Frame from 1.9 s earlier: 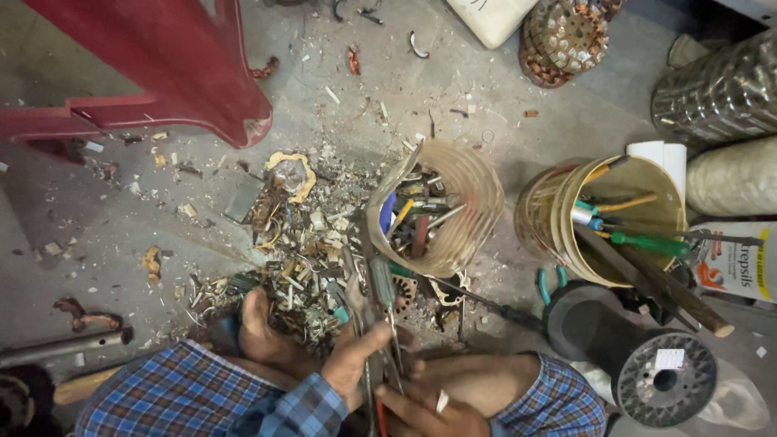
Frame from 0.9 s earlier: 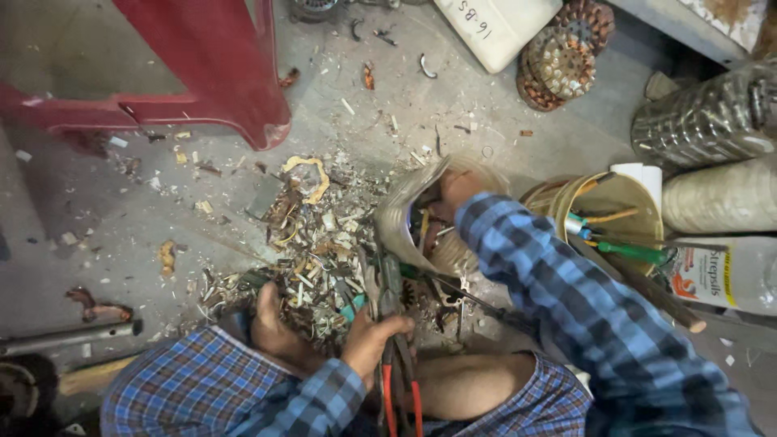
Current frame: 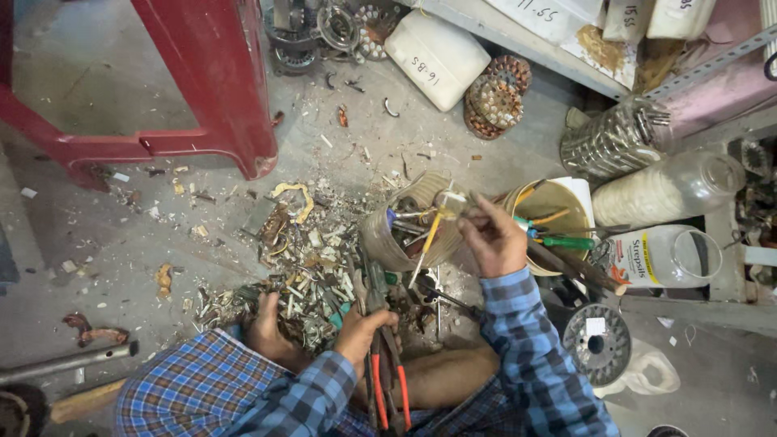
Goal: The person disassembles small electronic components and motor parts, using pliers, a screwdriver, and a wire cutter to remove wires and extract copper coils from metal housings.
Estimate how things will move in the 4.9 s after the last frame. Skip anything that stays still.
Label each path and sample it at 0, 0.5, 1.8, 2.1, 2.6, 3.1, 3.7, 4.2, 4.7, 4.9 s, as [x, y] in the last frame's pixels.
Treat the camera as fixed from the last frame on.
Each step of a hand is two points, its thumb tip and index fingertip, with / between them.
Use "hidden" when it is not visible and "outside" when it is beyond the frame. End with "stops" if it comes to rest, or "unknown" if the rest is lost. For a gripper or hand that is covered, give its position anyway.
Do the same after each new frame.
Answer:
bundle of tools with orange-handled pliers, file and screwdriver: [378, 325] [377, 325] [376, 347] [370, 325] [372, 331] [374, 335] [363, 302] stops
ribbed translucent plastic container: [413, 225] [413, 225] [413, 225] [413, 225] [413, 225] [413, 225] [426, 258] [429, 263] stops
thin yellow-handled screwdriver: [430, 237] [432, 195] hidden [455, 244] [455, 244] [455, 244] [455, 244] [455, 244] hidden hidden
small whitish metal parts: [454, 202] hidden [533, 218] [572, 236] [675, 266] hidden hidden hidden hidden hidden
left hand: [393, 316]/[389, 313] [392, 315]/[387, 315] [387, 309]/[388, 317] [380, 308]/[378, 314] [382, 314]/[378, 319] [390, 312]/[381, 315] [393, 300]/[380, 287] [395, 307]/[383, 292] [392, 304]/[377, 297] [392, 304]/[376, 294]
right hand: [462, 226]/[473, 197] [452, 228]/[442, 205] [534, 239]/[545, 219] [601, 251]/[607, 239] [672, 266]/[680, 253] [457, 278]/[457, 251] [418, 340]/[410, 302] [453, 306]/[431, 272] [433, 294]/[430, 289] [445, 295]/[442, 291]

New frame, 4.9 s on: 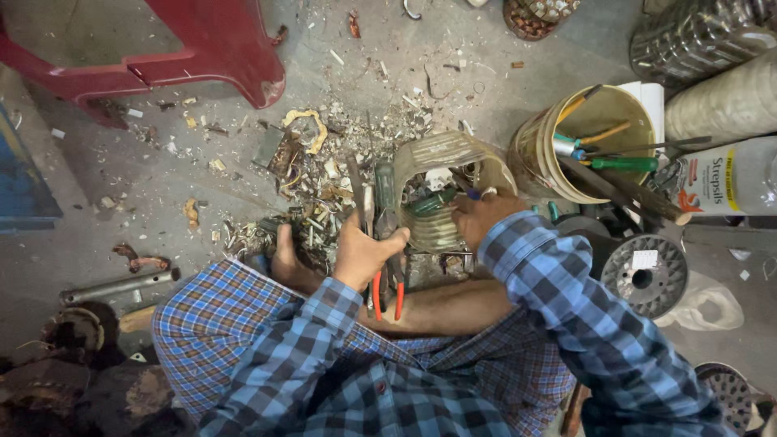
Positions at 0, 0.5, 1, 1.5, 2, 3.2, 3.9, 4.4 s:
right hand: [466, 222]/[464, 218] [434, 209]/[411, 188] [459, 217]/[467, 217] [466, 221]/[464, 219] [438, 217]/[428, 197] [456, 223]/[441, 214] [445, 207]/[440, 181] [432, 239]/[416, 204]

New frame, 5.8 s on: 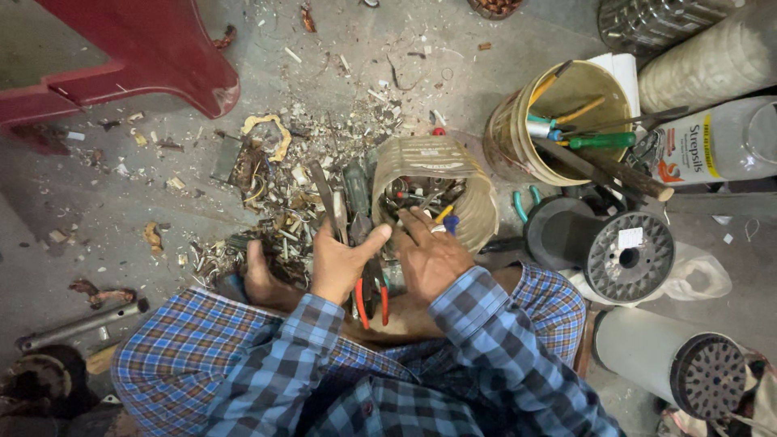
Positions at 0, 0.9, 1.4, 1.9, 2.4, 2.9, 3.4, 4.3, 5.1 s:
ribbed translucent plastic container: [433, 194] [437, 194] [431, 188] [438, 194] [435, 193] [429, 187] [435, 195] [429, 166] [429, 166]
thin yellow-handled screwdriver: [443, 215] hidden hidden hidden hidden hidden hidden [563, 232] [506, 287]
bunch of tools with spanners, green screwdriver and white piece: hidden hidden hidden hidden hidden hidden hidden [571, 219] [507, 267]
right hand: [401, 256]/[399, 228] [427, 226]/[415, 187] [441, 182]/[439, 166] [437, 210]/[407, 170] [416, 204]/[414, 169] [409, 209]/[406, 176] [419, 209]/[418, 182] [571, 195]/[563, 202] [516, 254]/[503, 231]

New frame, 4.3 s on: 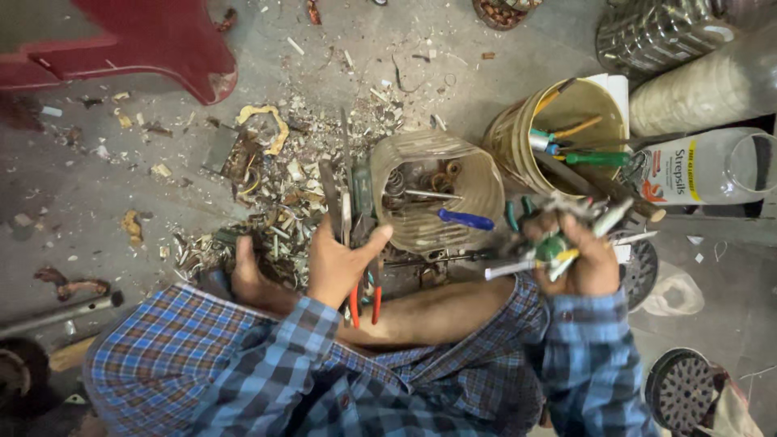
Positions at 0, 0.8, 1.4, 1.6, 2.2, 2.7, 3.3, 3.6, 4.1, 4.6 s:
bundle of tools with orange-handled pliers, file and screwdriver: [357, 233] [360, 230] [367, 257] [375, 280] [398, 318] [393, 325] [392, 317] [388, 318] [336, 279] [338, 255]
thin yellow-handled screwdriver: [562, 257] [497, 305] [495, 333] [492, 345] [408, 353] [402, 367] [398, 362] [389, 371] [352, 331] [364, 312]
bunch of tools with spanners, green screwdriver and white piece: [568, 243] [500, 284] [483, 312] [481, 326] [406, 317] [396, 323] [392, 311] [394, 304] [335, 270] [341, 249]
left hand: [387, 231]/[367, 220] [389, 230]/[371, 217] [385, 244]/[382, 235] [377, 263]/[396, 256] [393, 302]/[430, 294] [395, 328]/[418, 290] [401, 320]/[407, 288] [395, 329]/[413, 301] [333, 282]/[367, 248] [338, 265]/[366, 219]
right hand: [571, 219]/[561, 225] [510, 272]/[498, 248] [533, 283]/[476, 280] [526, 284]/[466, 294] [448, 357]/[444, 307] [424, 348]/[428, 315] [403, 387]/[420, 349] [458, 307]/[460, 279] [397, 248]/[403, 229] [412, 194]/[407, 187]

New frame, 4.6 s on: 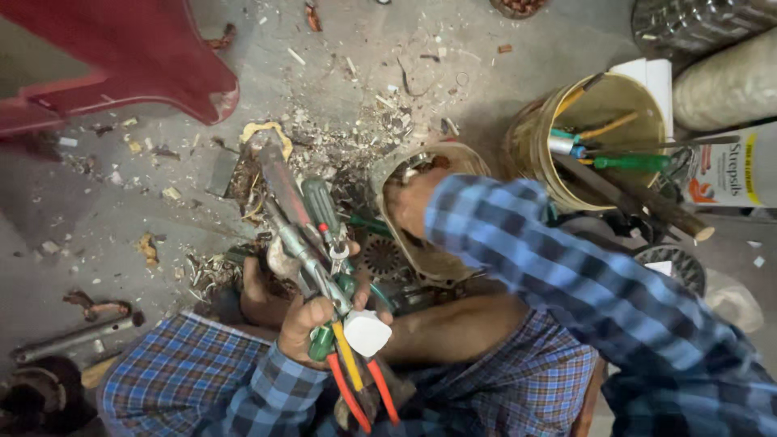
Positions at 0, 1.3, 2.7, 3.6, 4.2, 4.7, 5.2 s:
bundle of tools with orange-handled pliers, file and screwdriver: [322, 291] [319, 262] [325, 253] [322, 256] [321, 254] stops
ribbed translucent plastic container: [431, 212] [457, 208] [465, 176] [464, 196] [469, 203] stops
blue-handled screwdriver: hidden hidden [509, 178] [468, 191] [444, 198] [448, 196] [452, 194]
thin yellow-handled screwdriver: [347, 356] [347, 334] [352, 326] [351, 325] [349, 322] stops
bunch of tools with spanners, green screwdriver and white piece: [325, 285] [325, 267] [329, 266] stops
left hand: [317, 307]/[356, 248] [328, 290]/[358, 237] [334, 289]/[359, 236] [337, 292]/[360, 241] [334, 294]/[359, 240] [335, 292]/[361, 240] [336, 287]/[361, 239]
right hand: [415, 209]/[412, 200] [455, 259]/[444, 243] [517, 183]/[516, 167] [480, 193]/[459, 171] [474, 211]/[451, 189] [467, 214]/[450, 192] [468, 205]/[453, 184]

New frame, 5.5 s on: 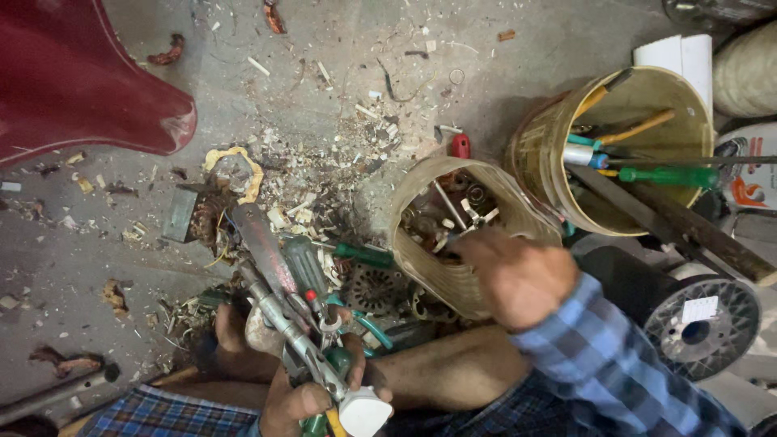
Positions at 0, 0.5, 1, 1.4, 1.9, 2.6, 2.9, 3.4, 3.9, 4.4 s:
bundle of tools with orange-handled pliers, file and screwdriver: [297, 335] [302, 333] [298, 335] [301, 332] [303, 332] [305, 334] [307, 337] outside outside [450, 408]
ribbed translucent plastic container: [474, 235] [464, 226] [458, 227] [445, 216] [445, 211] [445, 196] [444, 224] stops
blue-handled screwdriver: [454, 240] [457, 249] [465, 242] [472, 236] [486, 221] [454, 216] [474, 247] [461, 370] [485, 394] [473, 361]
thin yellow-handled screwdriver: [334, 422] [336, 421] [332, 425] [333, 423] [337, 424] [342, 424] [344, 424] outside outside [442, 425]
bunch of tools with spanners, green screwdriver and white piece: [306, 351] [310, 351] [302, 353] [303, 351] [306, 352] [314, 355] [317, 348] [378, 377] [450, 391] [464, 299]
left hand: [310, 393]/[345, 307] [319, 395]/[349, 309] [317, 395]/[346, 308] [318, 398]/[348, 311] [320, 399]/[347, 313] [322, 401]/[353, 313] [322, 403]/[350, 315] outside/[406, 411] outside [435, 402]/[483, 401]
right hand: [480, 252]/[456, 231] [495, 258]/[467, 240] [475, 255]/[464, 245] [501, 256]/[479, 240] [515, 227]/[496, 223] [502, 232]/[471, 214] [490, 289]/[476, 251] [473, 379]/[451, 352] [482, 390]/[476, 363] [480, 375]/[471, 344]

